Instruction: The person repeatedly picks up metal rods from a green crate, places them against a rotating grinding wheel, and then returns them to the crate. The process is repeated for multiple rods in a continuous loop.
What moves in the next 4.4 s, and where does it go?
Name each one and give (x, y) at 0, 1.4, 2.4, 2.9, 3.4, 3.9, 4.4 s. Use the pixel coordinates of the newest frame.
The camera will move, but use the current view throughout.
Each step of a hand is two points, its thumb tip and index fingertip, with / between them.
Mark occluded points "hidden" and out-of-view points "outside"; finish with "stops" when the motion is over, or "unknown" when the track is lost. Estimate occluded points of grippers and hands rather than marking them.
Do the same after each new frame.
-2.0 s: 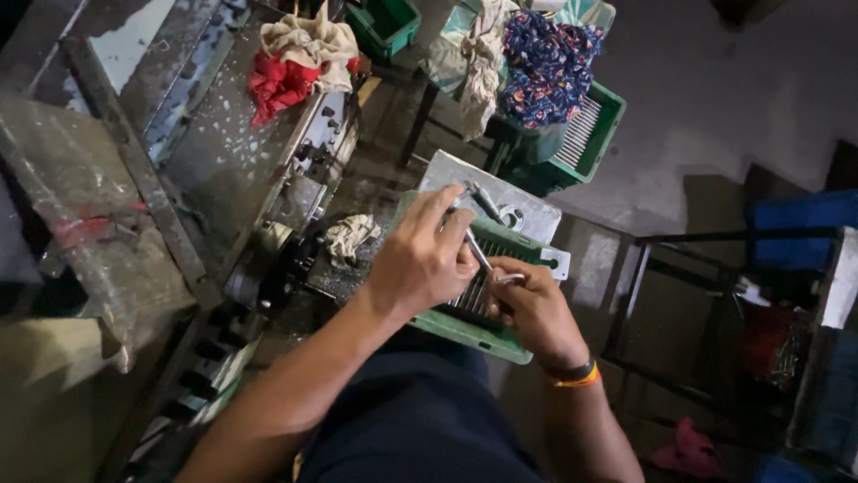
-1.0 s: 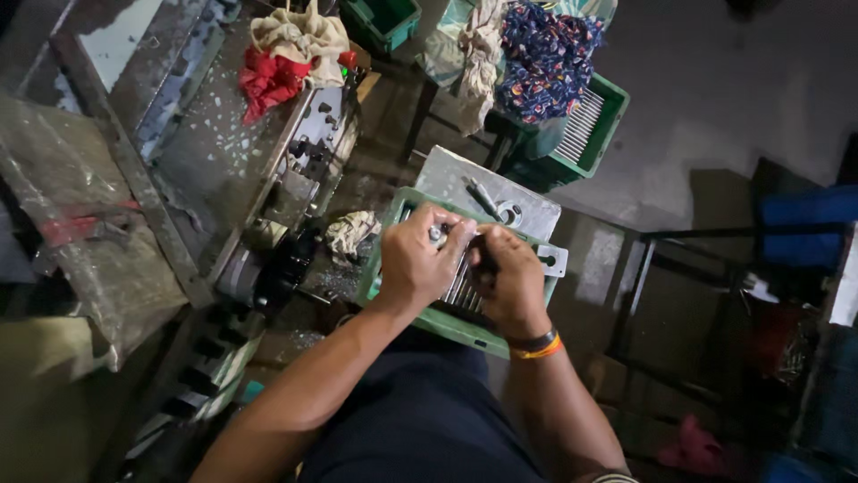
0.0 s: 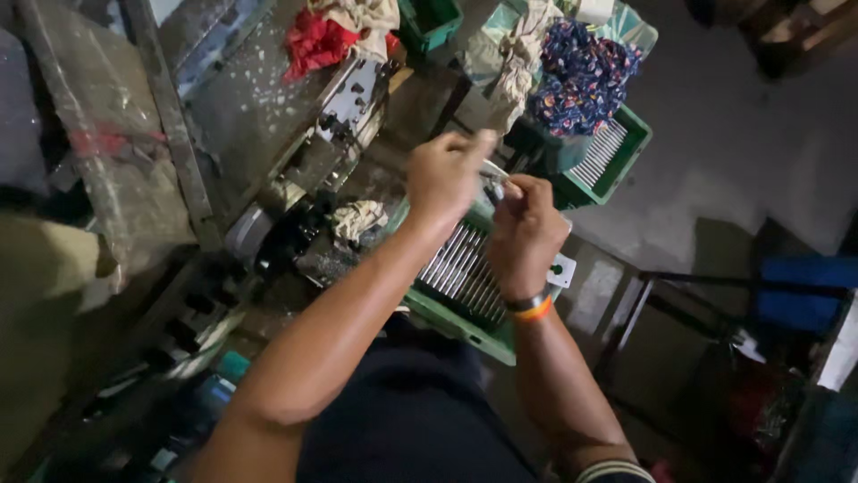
hex key: hidden hidden hidden outside (143, 432) hidden hidden
left hand: (490, 130)/(479, 154) outside outside outside outside/(161, 482) (159, 436)/(181, 431) outside
right hand: (509, 187)/(512, 183) outside outside outside (134, 429)/(164, 439) (184, 331)/(207, 343) (303, 211)/(317, 224)

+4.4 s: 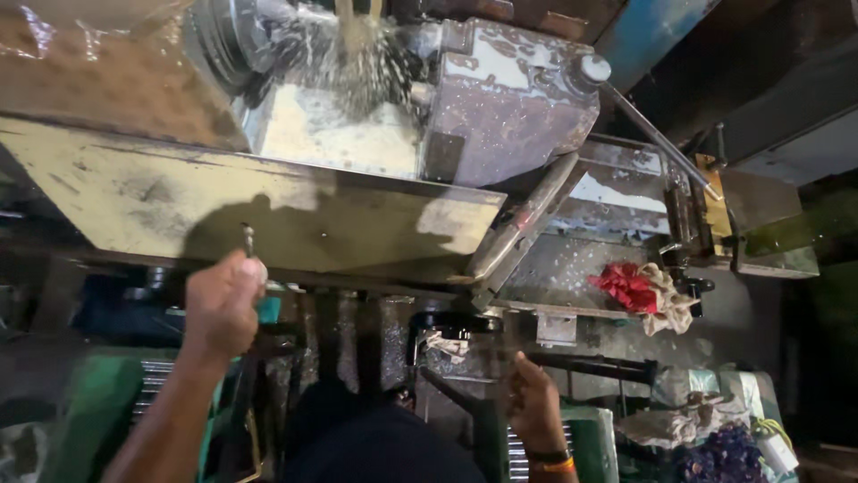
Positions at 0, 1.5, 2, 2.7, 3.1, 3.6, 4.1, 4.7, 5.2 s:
steel rod: hidden (366, 43) (343, 22) (338, 15) (338, 15) hidden hidden hidden hidden
steel rod: hidden (349, 44) (352, 54) (300, 68) (405, 166) (639, 384) outside outside outside
metal lathe dog clamp: (249, 250) (318, 24) (310, 20) (303, 15) (303, 15) hidden hidden hidden hidden
metal lathe dog clamp: hidden (318, 52) (310, 56) (282, 69) (404, 164) (670, 368) (617, 471) hidden hidden
tailstock lever: (664, 140) (634, 116) (642, 118) (665, 144) (665, 144) hidden hidden hidden hidden
left hand: (252, 261)/(258, 288) (349, 19)/(355, 24) (331, 26)/(332, 29) (300, 45)/(306, 56) unknown
right hand: (521, 356)/(521, 373) (658, 176)/(685, 167) (653, 174)/(683, 159) (622, 315)/(637, 290) (528, 367)/(539, 353) (597, 477)/(598, 452) outside outside outside

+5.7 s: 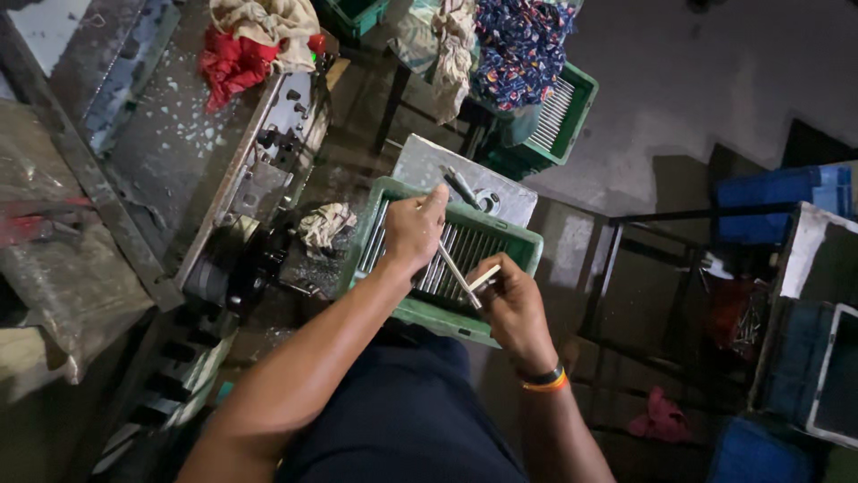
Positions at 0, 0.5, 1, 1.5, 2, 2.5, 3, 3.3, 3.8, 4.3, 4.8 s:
steel rod: (457, 274) (435, 273) (433, 245) (451, 206) (426, 250) hidden hidden hidden hidden hidden hidden
metal lathe dog clamp: hidden hidden (436, 244) (370, 228) (313, 214) (174, 476) outside outside outside outside outside
flat metal snap gauge: (484, 278) (541, 238) (537, 241) (537, 241) (537, 241) (537, 241) hidden hidden hidden hidden hidden
hex key: (491, 283) (552, 244) (473, 237) hidden hidden hidden hidden hidden hidden hidden outside
left hand: (442, 188)/(441, 226) (422, 199)/(420, 227) (459, 225)/(442, 237) (444, 171)/(431, 201) (298, 183)/(313, 204) (141, 471)/(168, 480) outside outside outside outside outside
right hand: (477, 284)/(476, 281) (542, 241)/(554, 235) (495, 236)/(481, 230) (462, 204)/(471, 240) (422, 260)/(427, 258) (408, 258)/(416, 252) outside outside outside outside outside

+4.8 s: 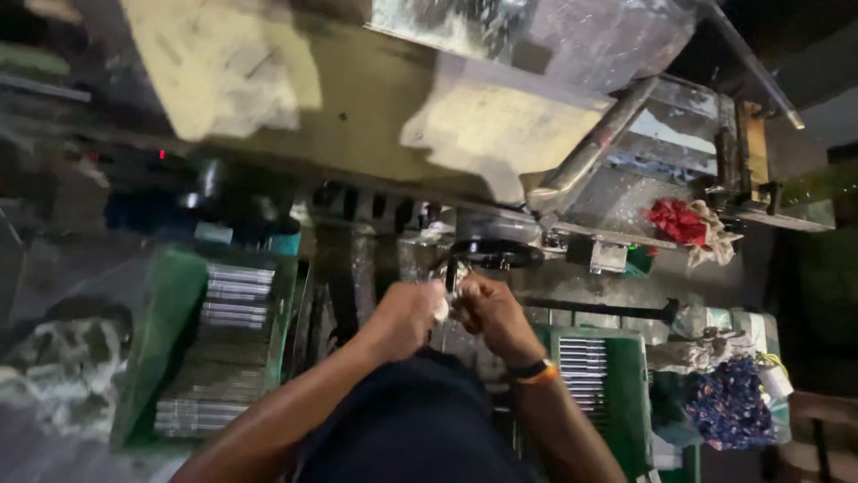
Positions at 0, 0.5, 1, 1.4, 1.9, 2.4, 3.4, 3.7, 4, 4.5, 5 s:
steel rod: hidden hidden hidden outside outside outside outside outside outside (497, 35) (740, 129)
steel rod: (392, 292) (452, 261) (511, 133) outside outside outside outside outside outside stops
metal lathe dog clamp: (442, 298) (514, 211) (646, 52) hidden hidden hidden outside outside outside outside hidden
hex key: (454, 293) hidden hidden hidden (641, 185) (727, 120) hidden hidden hidden hidden hidden
tailstock lever: (753, 64) (753, 64) (753, 64) (753, 64) (753, 64) (727, 52) (725, 59) (729, 61) (742, 73) stops
left hand: (439, 294)/(439, 319) (515, 313)/(483, 311) (545, 112)/(514, 154) outside outside outside outside outside outside outside (780, 80)/(769, 100)
right hand: (468, 284)/(463, 305) (527, 278)/(531, 298) (603, 251)/(604, 268) (613, 232)/(606, 249) (632, 187)/(629, 191) (751, 103)/(776, 86) (739, 116)/(766, 108) (731, 121)/(784, 98) (733, 171)/(774, 123) (577, 293)/(588, 287) (617, 293)/(614, 275)

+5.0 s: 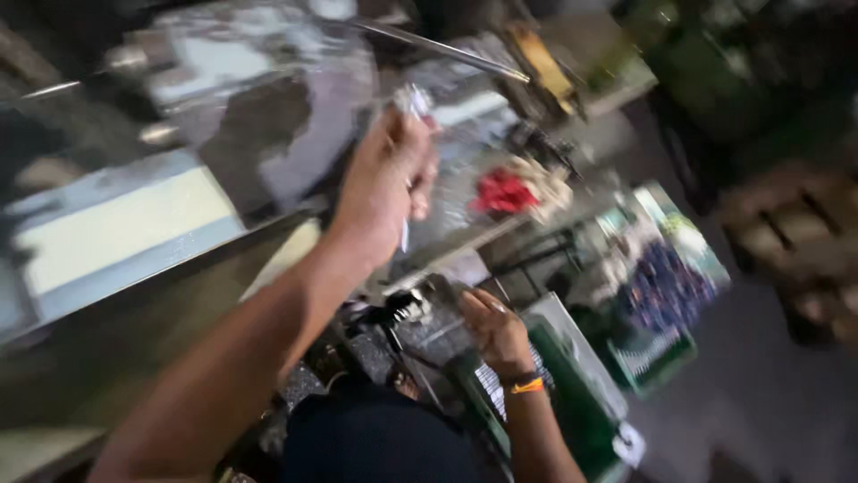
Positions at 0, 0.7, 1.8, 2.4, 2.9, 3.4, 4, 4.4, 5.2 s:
steel rod: (406, 195) (561, 397) (572, 416) (578, 395) (574, 406) (610, 393) (644, 366) (603, 358) hidden
metal lathe dog clamp: (413, 102) (568, 353) (564, 342) hidden hidden (607, 392) (626, 352) (588, 336) (201, 478)
flat metal snap gauge: (627, 444) hidden (605, 387) (605, 415) (638, 453) (632, 448) stops
hex key: hidden (640, 434) (610, 397) (610, 423) (649, 461) (609, 407) hidden hidden hidden
left hand: (409, 121)/(425, 133) (572, 357)/(563, 362) (583, 337)/(563, 366) (593, 324)/(574, 351) (589, 343)/(576, 360) (630, 393)/(603, 394) (646, 342)/(610, 354) (585, 310)/(582, 334) (172, 453)/(199, 468)
right hand: (483, 306)/(474, 287) (635, 442)/(642, 443) (583, 397)/(589, 386) (600, 439)/(602, 416) (641, 456)/(650, 456) (622, 417)/(607, 411) (644, 386)/(632, 410) (601, 379)/(603, 372) (512, 365)/(507, 349)

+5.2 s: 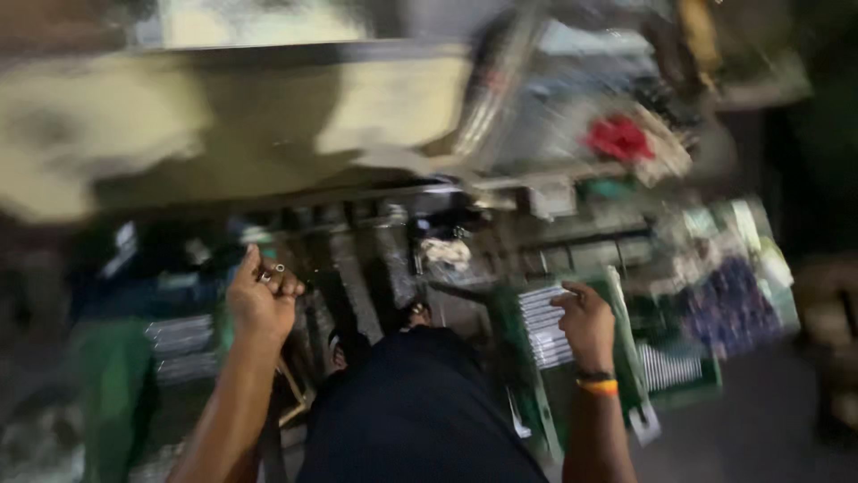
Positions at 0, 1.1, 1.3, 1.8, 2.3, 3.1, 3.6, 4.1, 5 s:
steel rod: hidden (188, 425) (159, 445) (220, 370) hidden hidden hidden hidden outside
metal lathe dog clamp: (272, 274) outside (139, 450) (216, 364) (295, 341) hidden hidden hidden outside
hex key: hidden hidden hidden (250, 344) hidden hidden hidden (551, 163) hidden
left hand: (251, 247)/(269, 270) outside (135, 457)/(141, 441) (195, 354)/(220, 371) (283, 340)/(305, 360) (191, 295)/(203, 313) (194, 289)/(207, 308) outside outside
right hand: (562, 304)/(560, 290) (186, 424)/(176, 422) (188, 435)/(162, 444) (250, 344)/(254, 342) (316, 306)/(326, 327) (512, 227)/(520, 239) (514, 236)/(521, 247) (533, 161)/(531, 168) outside

